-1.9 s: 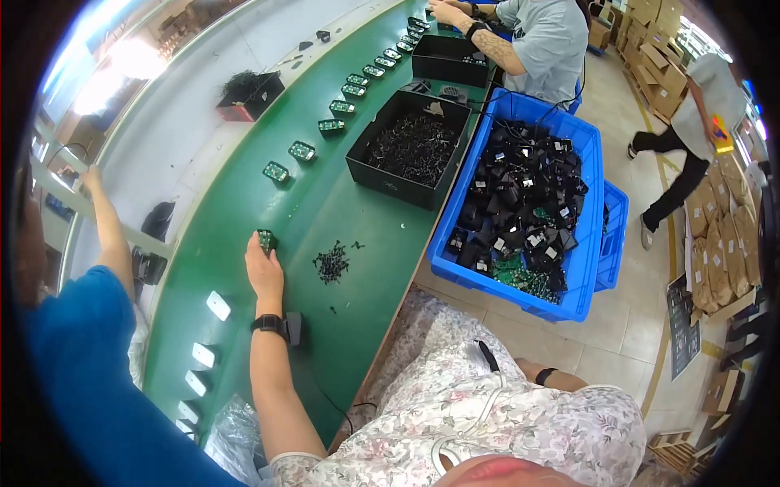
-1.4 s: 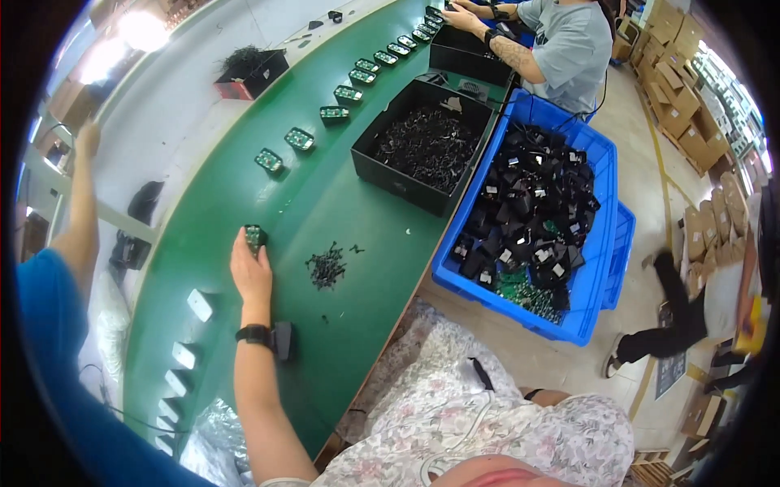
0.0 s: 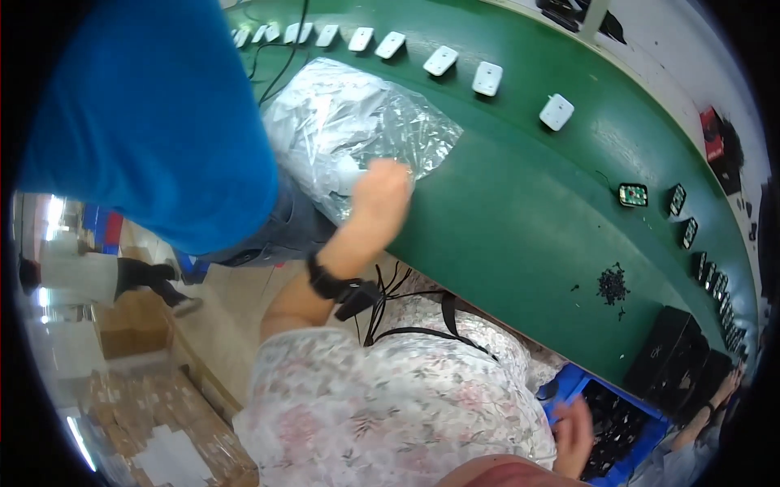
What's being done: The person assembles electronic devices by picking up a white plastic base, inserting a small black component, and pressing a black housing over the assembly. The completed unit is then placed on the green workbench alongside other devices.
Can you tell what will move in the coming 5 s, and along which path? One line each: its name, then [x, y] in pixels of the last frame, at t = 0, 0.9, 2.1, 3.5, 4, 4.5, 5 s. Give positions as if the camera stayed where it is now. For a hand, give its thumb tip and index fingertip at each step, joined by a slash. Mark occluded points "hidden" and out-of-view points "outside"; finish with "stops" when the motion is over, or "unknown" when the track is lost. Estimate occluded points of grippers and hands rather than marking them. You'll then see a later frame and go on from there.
black housing with circuit board: [633, 195] [633, 195] [633, 195] [633, 195] [633, 195] [600, 169] [609, 219]
white plastic base: hidden [573, 231] [593, 231] [597, 236] [597, 242] [560, 201] [578, 199]
small black component: hidden hidden [597, 235] [592, 241] [592, 240] [561, 196] [579, 198]
left hand: [409, 184]/[410, 178] [572, 218]/[570, 215] [590, 233]/[594, 231] [592, 234]/[594, 220] [592, 239]/[599, 223] [557, 178]/[558, 171] [560, 216]/[573, 187]
right hand: [569, 415]/[579, 394] [611, 272]/[619, 267] [599, 240]/[604, 232] [599, 242]/[611, 232] [594, 246]/[602, 249] [592, 188]/[599, 167] [613, 219]/[624, 206]

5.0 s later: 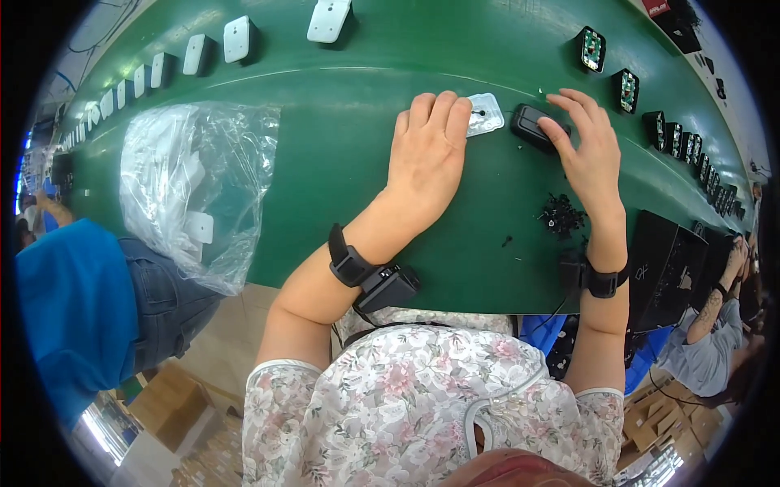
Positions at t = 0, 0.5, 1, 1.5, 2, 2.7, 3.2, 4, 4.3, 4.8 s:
black housing with circuit board: [536, 128] [548, 133] [568, 118] [477, 117] [474, 113] [479, 108] [449, 49] [403, 27] stops
white plastic base: [479, 114] [487, 113] [475, 116] hidden hidden hidden [453, 36] [394, 19] stops
white plastic base: [199, 226] [199, 226] [199, 226] [199, 226] [199, 226] [199, 226] [199, 226] [199, 226] [195, 223] [268, 196]
left hand: [462, 144]/[463, 104] [486, 136]/[498, 103] [453, 72]/[433, 37] [423, 124]/[454, 89] [412, 132]/[459, 106] [421, 137]/[446, 104] [422, 38]/[412, 39] [351, 182]/[336, 181] [219, 223]/[204, 216] [257, 200]/[251, 184]
right hand: [543, 125]/[555, 102] [552, 155]/[561, 113] [561, 136]/[583, 93] [493, 127]/[486, 89] [496, 129]/[478, 91] [474, 125]/[460, 94] [550, 66]/[546, 48] [581, 171]/[584, 169] [591, 164]/[588, 157] [525, 172]/[521, 167]

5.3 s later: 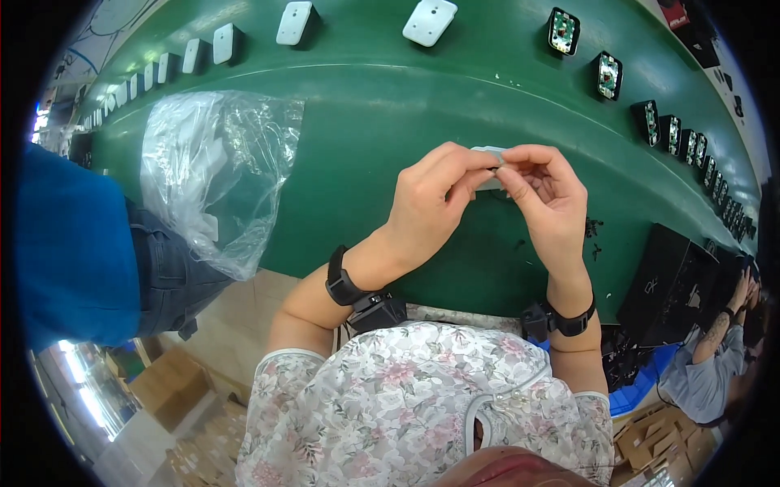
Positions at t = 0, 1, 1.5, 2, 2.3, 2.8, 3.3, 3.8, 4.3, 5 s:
black housing with circuit board: [562, 32] [562, 32] [562, 32] [549, 11] [527, 50] [505, 141] [481, 150] [481, 151] [482, 153] [497, 159]
white plastic base: [490, 166] [486, 160] [504, 174] [469, 129] [472, 129] [473, 148] hidden hidden hidden hidden
small black component: [494, 169] [482, 173] [491, 173] [468, 119] [469, 122] hidden hidden hidden hidden hidden
left hand: [478, 168]/[493, 160] [472, 182]/[468, 159] [475, 170]/[475, 152] [469, 100]/[467, 93] [469, 151]/[464, 109] [445, 139]/[482, 104] [434, 156]/[477, 127] [436, 160]/[476, 128] [425, 155]/[477, 131] [463, 167]/[486, 131]
right hand: [506, 171]/[511, 155] [492, 174]/[507, 174] [500, 187]/[512, 172] [539, 15]/outside [531, 38]/[539, 24] [519, 158]/[516, 120] [501, 164]/[488, 133] [504, 164]/[486, 132] [503, 166]/[491, 137] [513, 161]/[500, 133]

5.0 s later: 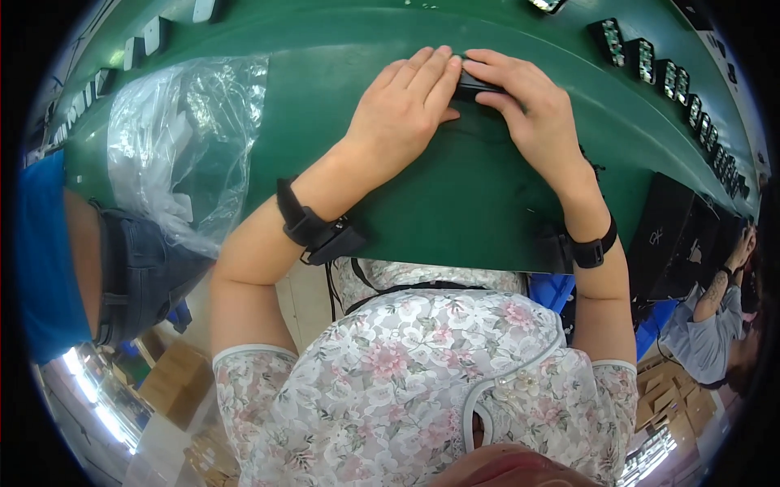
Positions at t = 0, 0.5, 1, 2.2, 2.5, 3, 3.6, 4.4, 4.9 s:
black housing with circuit board: [475, 83] outside outside stops
white plastic base: hidden hidden hidden [197, 175] [414, 110] [518, 126] [531, 123] [515, 103] [520, 114]
small black component: hidden hidden hidden hidden [574, 117] [549, 107] [560, 104] [517, 118] [511, 125]
left hand: [441, 100]/[459, 60] outside [437, 44]/[403, 38] [218, 170]/[206, 161] [396, 125]/[400, 106] [512, 111]/[499, 76] [519, 125]/[524, 103] [506, 125]/[507, 101] [509, 131]/[514, 110]
right hand: [492, 89]/[474, 61] [595, 128]/[597, 117] [571, 142]/[574, 138] [609, 119]/[607, 114] [588, 116]/[583, 112] [564, 107]/[555, 102] [578, 110]/[578, 104] [533, 124]/[540, 118] [521, 127]/[528, 127]

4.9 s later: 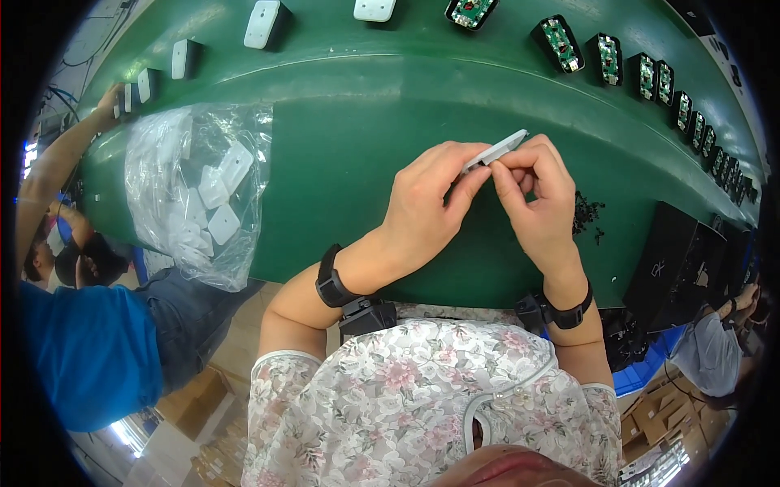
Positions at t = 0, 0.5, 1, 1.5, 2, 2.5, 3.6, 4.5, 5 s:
black housing with circuit board: [470, 10] [470, 10] [470, 10] [455, 7] [482, 122] [437, 140] [418, 18] [409, 14] [409, 14]
white plastic base: [494, 152] [496, 168] [437, 130] [436, 126] [430, 144] hidden [417, 6] [404, 3] [404, 3]
small black component: [485, 164] [459, 141] [432, 118] [438, 118] hidden hidden hidden hidden hidden
left hand: [482, 172]/[486, 150] [483, 178]/[486, 163] [415, 98]/[418, 97] [451, 141]/[419, 95] [408, 145]/[434, 100] [387, 155]/[429, 121] [419, 13]/[394, 19] [241, 179]/[221, 161] [248, 159]/[246, 138]
right hand: [496, 165]/[502, 164] [498, 178]/[511, 162] [499, 101]/[507, 74] outside [496, 135]/[493, 100] [454, 151]/[441, 125] [579, 175]/[584, 167] [568, 155]/[570, 152] [575, 157]/[578, 156]

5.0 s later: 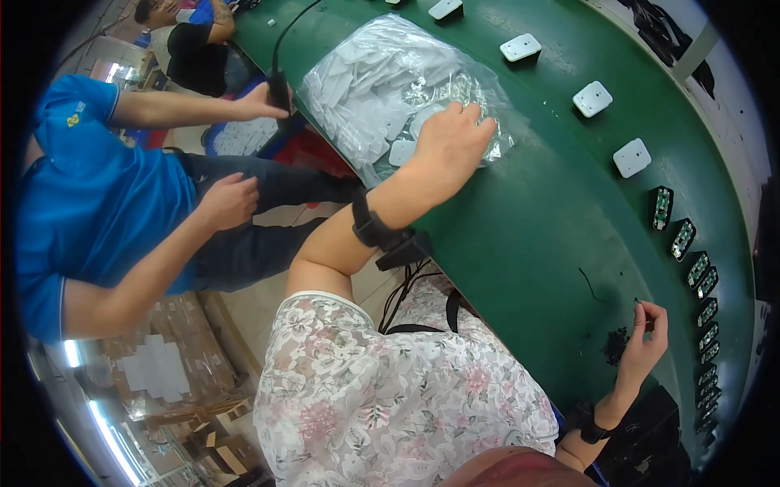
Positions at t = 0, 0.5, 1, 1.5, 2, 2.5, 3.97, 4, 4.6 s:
black housing with circuit board: [661, 208] [661, 208] [661, 208] [661, 208] [661, 208] [660, 184] [611, 257] [611, 256] [631, 205]
white plastic base: [485, 136] [627, 259] [621, 275] [618, 273] [611, 288] [589, 231] hidden hidden [641, 201]
small black component: [636, 301] [627, 268] [612, 273] [608, 275] [604, 282] [589, 224] hidden hidden hidden
left hand: [475, 138]/[489, 125] [613, 256]/[621, 254] [605, 274]/[618, 256] [605, 276]/[611, 264] [603, 282]/[610, 272] [592, 202]/[595, 202] [566, 245]/[608, 248] [565, 245]/[607, 248] [632, 200]/[623, 190]
right hand: [641, 306]/[642, 307] [628, 278]/[629, 278] [616, 285]/[618, 288] [609, 283]/[616, 285] [604, 292]/[615, 293] [651, 179]/[678, 180] [615, 280]/[621, 248] [614, 279]/[620, 247] [656, 284]/[668, 261]

